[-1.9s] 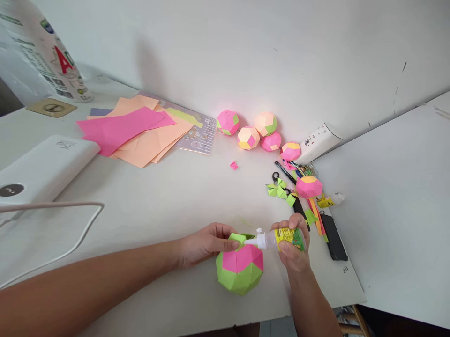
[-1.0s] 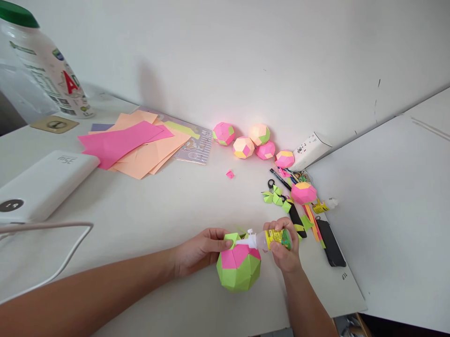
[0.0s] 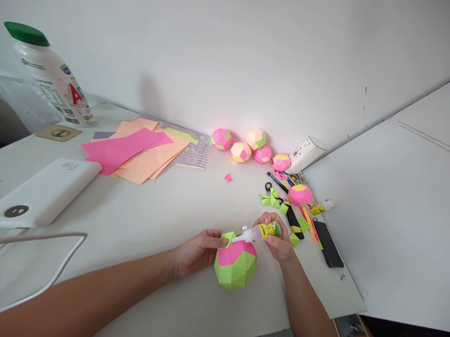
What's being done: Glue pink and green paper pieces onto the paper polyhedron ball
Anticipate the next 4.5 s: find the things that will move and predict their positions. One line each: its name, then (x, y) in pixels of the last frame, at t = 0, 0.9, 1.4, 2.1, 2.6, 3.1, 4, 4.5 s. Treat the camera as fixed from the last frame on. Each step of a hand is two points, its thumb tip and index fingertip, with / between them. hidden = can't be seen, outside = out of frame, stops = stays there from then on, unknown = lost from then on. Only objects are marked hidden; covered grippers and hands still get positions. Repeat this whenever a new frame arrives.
large green and pink paper polyhedron ball: (236, 262) (236, 262) (236, 262) (234, 223) (241, 223) (232, 219) (233, 241) (232, 252)
small clear glue bottle with yellow label: (262, 231) (265, 228) (272, 218) (270, 211) (274, 213) stops
left hand: (233, 244)/(238, 244) (233, 244)/(239, 245) (233, 243)/(239, 243) (238, 246)/(242, 230) (236, 267)/(240, 233) (221, 256)/(240, 252) (233, 261)/(234, 218) (229, 244)/(237, 233)
right hand: (265, 236)/(266, 225) (267, 232)/(268, 222) (275, 222)/(274, 215) (258, 214)/(264, 205) (264, 225)/(262, 227) (242, 234)/(246, 214) (244, 233)/(241, 224) (249, 243)/(255, 224)

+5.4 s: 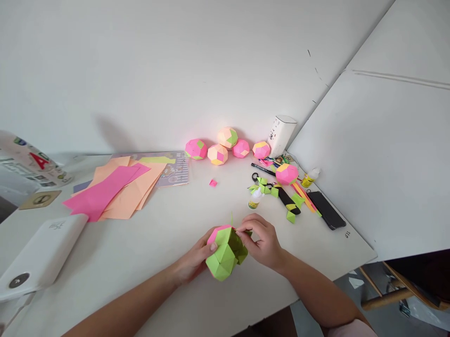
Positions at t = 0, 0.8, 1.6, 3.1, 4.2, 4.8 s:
left hand: (218, 241)/(232, 230) (220, 270)/(225, 227) (227, 283)/(227, 232) (223, 280)/(229, 224) (219, 249)/(225, 218) (223, 252)/(228, 222)
right hand: (242, 231)/(238, 236) (240, 241)/(240, 242) (244, 244)/(239, 257) (246, 245)/(242, 256) (246, 236)/(242, 245) (246, 239)/(240, 250)

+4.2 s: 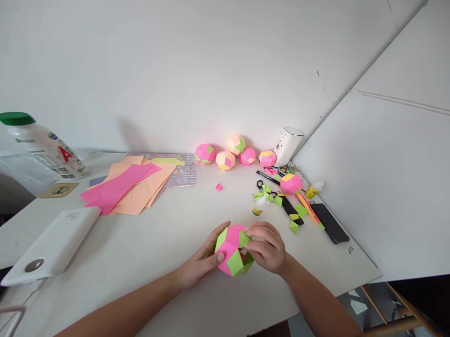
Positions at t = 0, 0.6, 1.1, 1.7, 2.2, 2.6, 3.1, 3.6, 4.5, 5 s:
large green and pink paper polyhedron ball: (233, 250) (234, 254) (233, 253) (233, 252) (232, 255) (232, 257) (233, 256) (239, 241) (223, 225) (224, 227)
left hand: (224, 253)/(230, 222) (228, 256)/(232, 227) (228, 264)/(231, 228) (229, 272)/(230, 228) (232, 275)/(233, 231) (232, 281)/(235, 230) (228, 260)/(235, 228) (220, 227)/(239, 227) (211, 218)/(226, 210) (213, 222)/(226, 214)
right hand: (251, 242)/(247, 250) (251, 245)/(245, 255) (250, 246)/(243, 254) (251, 245)/(244, 256) (247, 247)/(245, 262) (247, 244)/(242, 257) (246, 235)/(240, 235) (255, 223)/(253, 220) (237, 234)/(242, 213) (236, 237)/(241, 215)

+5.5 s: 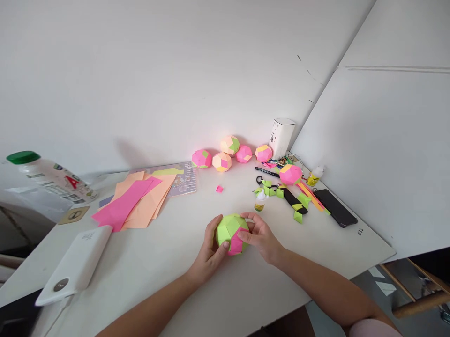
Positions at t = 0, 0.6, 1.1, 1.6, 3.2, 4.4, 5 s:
large green and pink paper polyhedron ball: (232, 234) (232, 233) (232, 236) (234, 234) (235, 231) (230, 244) (231, 244)
left hand: (226, 239)/(222, 216) (224, 237)/(224, 217) (224, 237)/(225, 220) (223, 236)/(226, 218) (217, 226)/(223, 219) (217, 224)/(230, 223) (218, 226)/(229, 222)
right hand: (239, 233)/(241, 218) (233, 248)/(236, 217) (236, 239)/(235, 220) (241, 233)/(237, 224) (244, 214)/(246, 217) (240, 232)/(237, 224) (242, 229)/(238, 224)

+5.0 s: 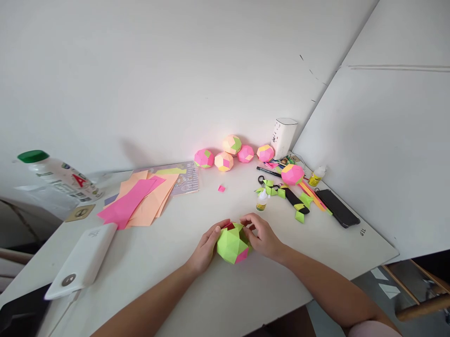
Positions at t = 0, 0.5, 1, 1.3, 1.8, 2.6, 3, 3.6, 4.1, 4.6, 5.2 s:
large green and pink paper polyhedron ball: (233, 242) (241, 245) (244, 244) (244, 243) (241, 234) (240, 241) (232, 238) (216, 214) (218, 215) (227, 228) (234, 228)
small folded pink paper piece: (221, 188) (221, 188) (221, 188) (221, 188) (221, 188) (221, 188) (221, 188) (221, 188) hidden hidden (249, 222)
left hand: (220, 224)/(231, 221) (230, 252)/(238, 221) (233, 262)/(244, 227) (235, 263)/(245, 231) (224, 235)/(232, 217) (229, 253)/(233, 217) (220, 228)/(237, 221) (204, 209)/(212, 198) (204, 207)/(216, 200) (211, 214)/(236, 215) (220, 225)/(226, 213)
right hand: (244, 228)/(240, 223) (247, 230)/(240, 225) (254, 228)/(246, 221) (254, 227)/(246, 220) (253, 228)/(246, 214) (246, 231)/(240, 219) (247, 233)/(241, 215) (224, 188)/(220, 185) (238, 209)/(233, 211) (247, 228)/(237, 226) (250, 225)/(247, 229)

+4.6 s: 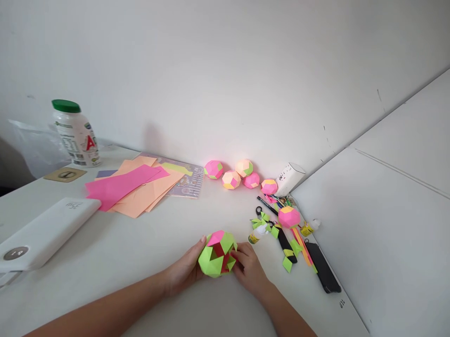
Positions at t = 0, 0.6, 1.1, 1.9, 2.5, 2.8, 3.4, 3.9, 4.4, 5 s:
large green and pink paper polyhedron ball: (217, 254) (222, 256) (221, 252) (215, 256) (191, 257) (191, 257) (191, 257) (194, 256) (226, 237) (226, 239)
small folded pink paper piece: hidden (246, 256) (240, 260) (245, 258) (241, 275) (236, 286) (227, 324) (225, 333) (226, 326) (226, 317)
left hand: (209, 233)/(230, 243) (213, 248)/(219, 236) (219, 270)/(216, 232) (213, 259)/(211, 230) (225, 317)/(234, 318) (225, 299)/(224, 313) outside/(214, 334) outside (216, 336)/(215, 332) (224, 325)/(219, 319)
right hand: (233, 261)/(224, 254) (239, 259)/(235, 262) (232, 270)/(226, 266) (241, 269)/(235, 252) (237, 288)/(236, 287) (225, 308)/(233, 294) (231, 278)/(223, 271) (215, 264)/(204, 264) (240, 246)/(237, 246) (241, 251)/(241, 233)

